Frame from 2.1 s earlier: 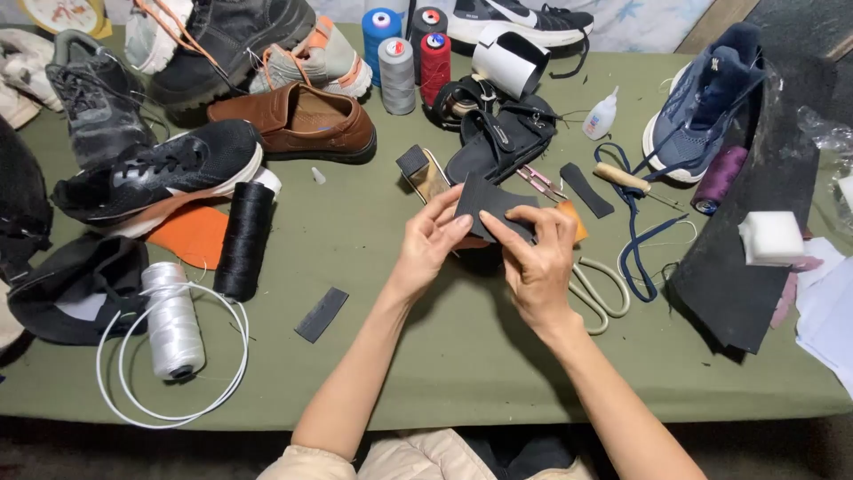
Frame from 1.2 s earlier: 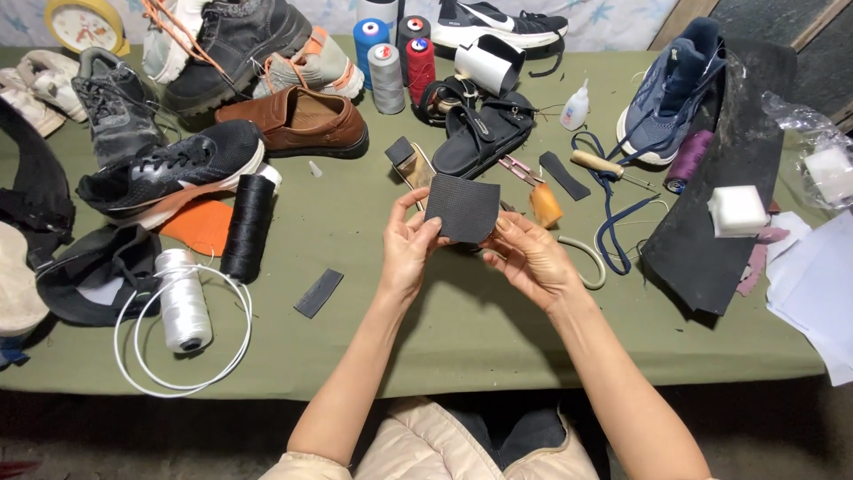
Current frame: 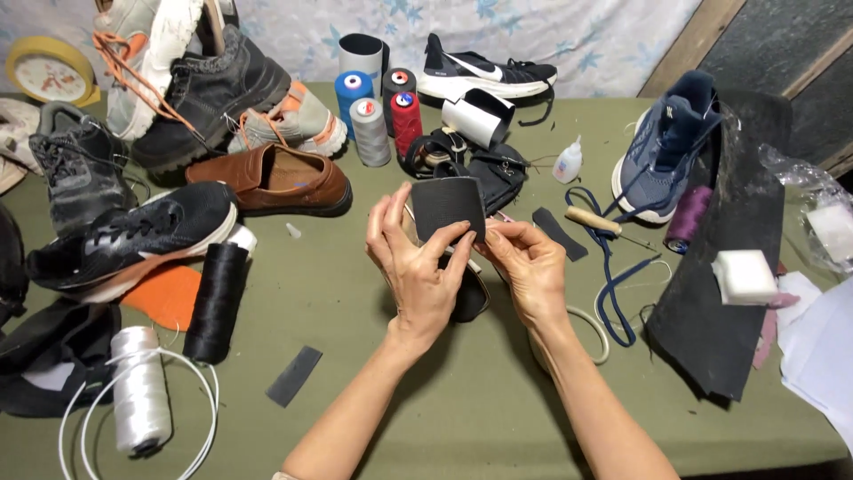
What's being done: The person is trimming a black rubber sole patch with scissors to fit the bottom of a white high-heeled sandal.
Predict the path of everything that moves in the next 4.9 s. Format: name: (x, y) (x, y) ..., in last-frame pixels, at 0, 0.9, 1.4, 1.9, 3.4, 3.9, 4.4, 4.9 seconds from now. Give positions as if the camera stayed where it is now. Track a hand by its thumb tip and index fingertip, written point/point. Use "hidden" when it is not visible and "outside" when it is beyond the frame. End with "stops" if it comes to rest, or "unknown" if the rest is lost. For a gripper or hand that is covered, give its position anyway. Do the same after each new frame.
black rubber sole patch: (448, 209) (448, 180) (439, 204) (431, 216) (433, 185) (431, 194) (429, 208) (428, 206)
left hand: (473, 229)/(462, 225) (462, 218)/(465, 212) (461, 234)/(460, 235) (460, 250)/(454, 251) (456, 217)/(454, 218) (457, 233)/(452, 231) (457, 250)/(450, 249) (457, 249)/(452, 245)
right hand: (491, 234)/(492, 230) (469, 218)/(471, 212) (471, 240)/(472, 234) (479, 250)/(477, 241) (476, 223)/(472, 220) (478, 235)/(475, 231) (478, 251)/(478, 248) (477, 248)/(476, 244)

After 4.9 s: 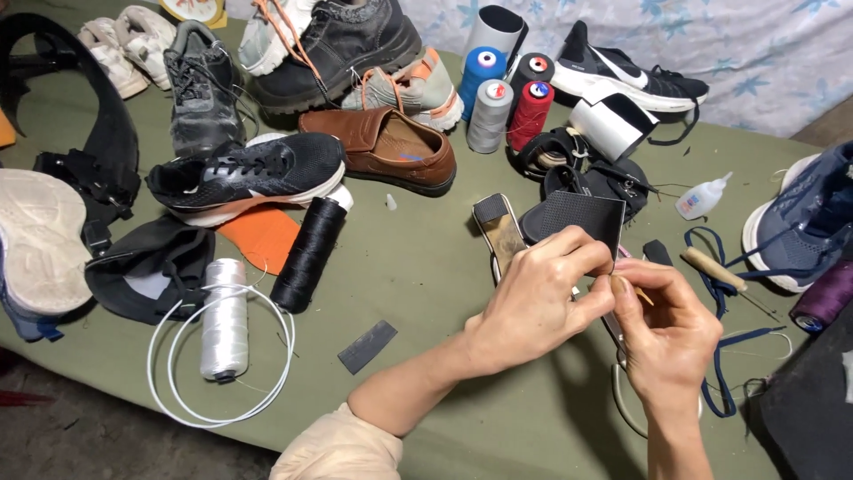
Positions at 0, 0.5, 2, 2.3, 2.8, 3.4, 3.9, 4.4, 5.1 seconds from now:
black rubber sole patch: (577, 221) (586, 238) (583, 215) (576, 217) (569, 219) (563, 221) (565, 220) (571, 218) (582, 226)
left hand: (608, 280)/(602, 274) (608, 292)/(605, 290) (592, 267)/(596, 262) (587, 266)/(588, 264) (587, 266)/(580, 266) (589, 268)/(578, 268) (589, 267)/(577, 266) (587, 267)/(582, 266) (580, 270)/(582, 267)
right hand: (619, 281)/(618, 276) (628, 293)/(630, 288) (608, 271)/(609, 266) (603, 266)/(602, 265) (593, 271)/(592, 270) (592, 272)/(589, 268) (593, 272)/(589, 269) (597, 266)/(595, 269) (598, 268)/(598, 268)

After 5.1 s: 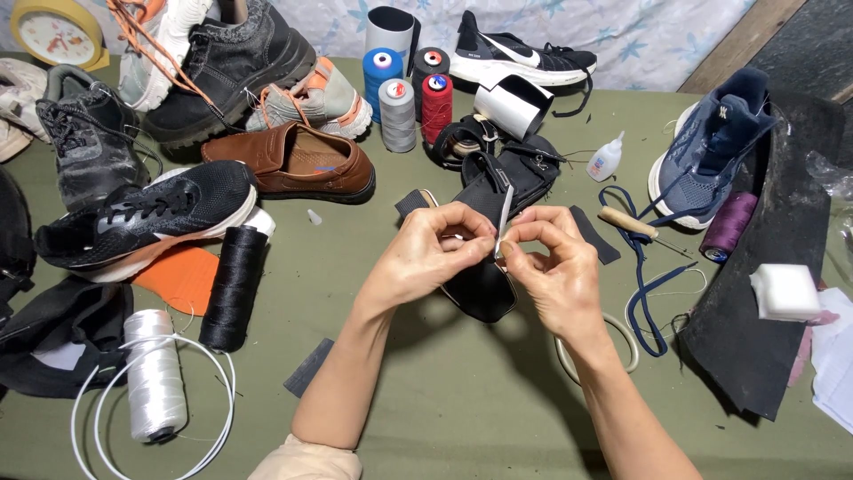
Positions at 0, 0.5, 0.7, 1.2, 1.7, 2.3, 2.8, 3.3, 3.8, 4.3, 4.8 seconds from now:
black rubber sole patch: (482, 207) (480, 209) (478, 208) (480, 211) (463, 218) (499, 223) (500, 230) (487, 217) (325, 147) (369, 146) (490, 212)
white backing paper: (504, 217) (498, 224) (496, 226) (498, 232) (472, 217) (513, 236) (524, 233) (530, 227) (627, 214) (626, 244) (630, 251)
left hand: (488, 249)/(491, 246) (482, 249)/(481, 248) (479, 243)/(482, 244) (492, 252)/(485, 251) (440, 217)/(438, 224) (491, 245)/(487, 245) (486, 229)/(487, 232) (460, 214)/(464, 218) (269, 166)/(282, 149) (338, 175)/(340, 170) (468, 267)/(470, 267)
right hand: (504, 243)/(505, 244) (497, 249)/(498, 250) (497, 251)/(498, 252) (502, 247)/(504, 249) (570, 225)/(567, 230) (515, 236)/(520, 239) (536, 234)/(534, 237) (555, 231)/(549, 228) (664, 218)/(658, 219) (612, 267)/(627, 233) (567, 234)/(516, 247)

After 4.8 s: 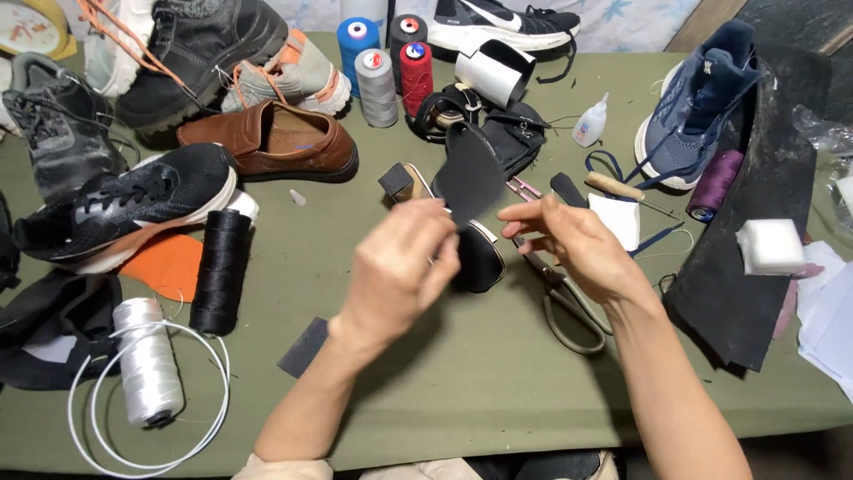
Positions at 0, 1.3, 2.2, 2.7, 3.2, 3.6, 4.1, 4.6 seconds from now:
black rubber sole patch: (469, 176) (516, 238) (469, 269) (464, 271) (465, 259) stops
left hand: (449, 234)/(451, 234) (443, 225)/(435, 187) (438, 251)/(442, 242) (436, 254)/(438, 249) (435, 241)/(440, 236) stops
right hand: (550, 197)/(501, 215) (542, 223)/(545, 215) (486, 259)/(486, 255) (485, 293)/(488, 252) (495, 276)/(502, 249) (496, 272)/(495, 262) (497, 269)/(496, 257) (498, 266)/(497, 252)

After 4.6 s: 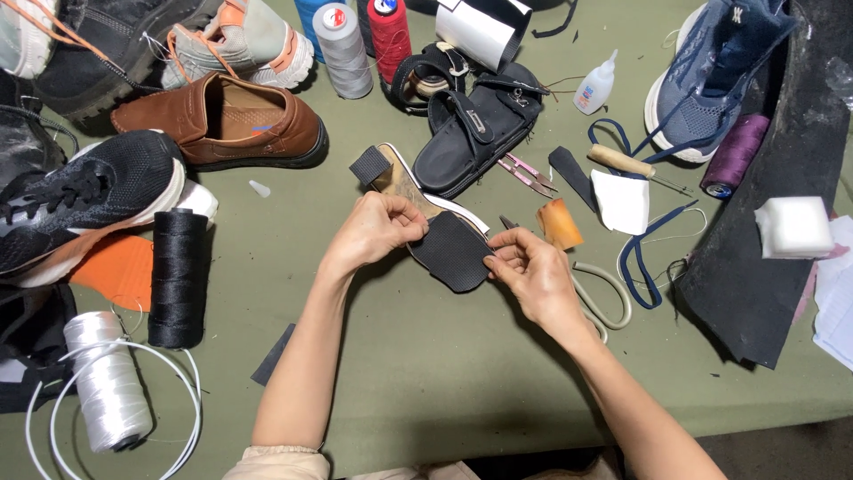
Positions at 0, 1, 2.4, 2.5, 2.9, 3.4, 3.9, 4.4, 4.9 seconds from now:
right hand: (488, 263)/(487, 247) (490, 262)/(484, 248) (486, 272)/(488, 248) (488, 270)/(490, 248) (488, 270)/(489, 245) (473, 284)/(510, 231) (468, 288)/(499, 232) (470, 290)/(494, 237) (473, 281)/(495, 243)

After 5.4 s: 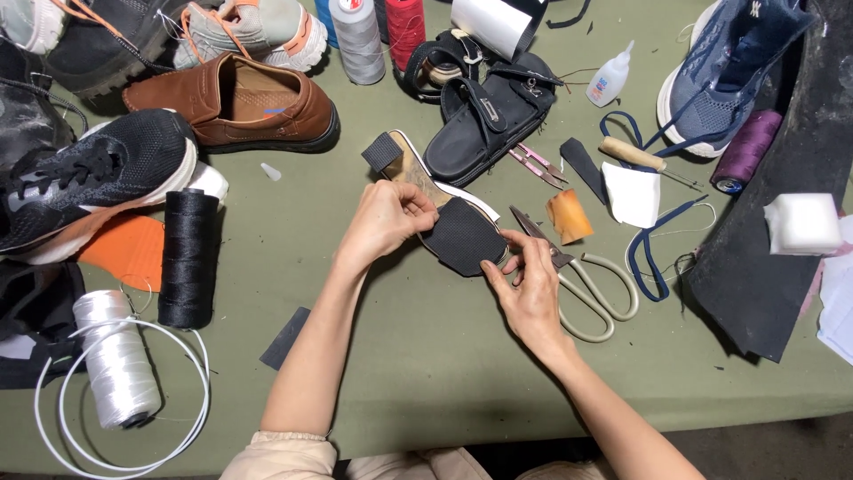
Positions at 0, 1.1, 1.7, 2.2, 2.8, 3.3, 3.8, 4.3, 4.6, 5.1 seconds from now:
left hand: (435, 223)/(432, 215) (428, 226)/(433, 215) (427, 226)/(425, 206) (428, 231)/(409, 228) (413, 243)/(409, 226) (430, 247)/(407, 224) (442, 256)/(408, 219) (452, 244)/(410, 219) (446, 244)/(408, 220) (446, 236)/(408, 219)
right hand: (485, 263)/(505, 234) (485, 264)/(505, 235) (485, 264)/(505, 234) (440, 257)/(445, 207) (444, 253)/(445, 202) (441, 264)/(445, 203) (449, 271)/(453, 200) (468, 247)/(480, 202) (506, 222)/(490, 198) (459, 216)/(472, 200)

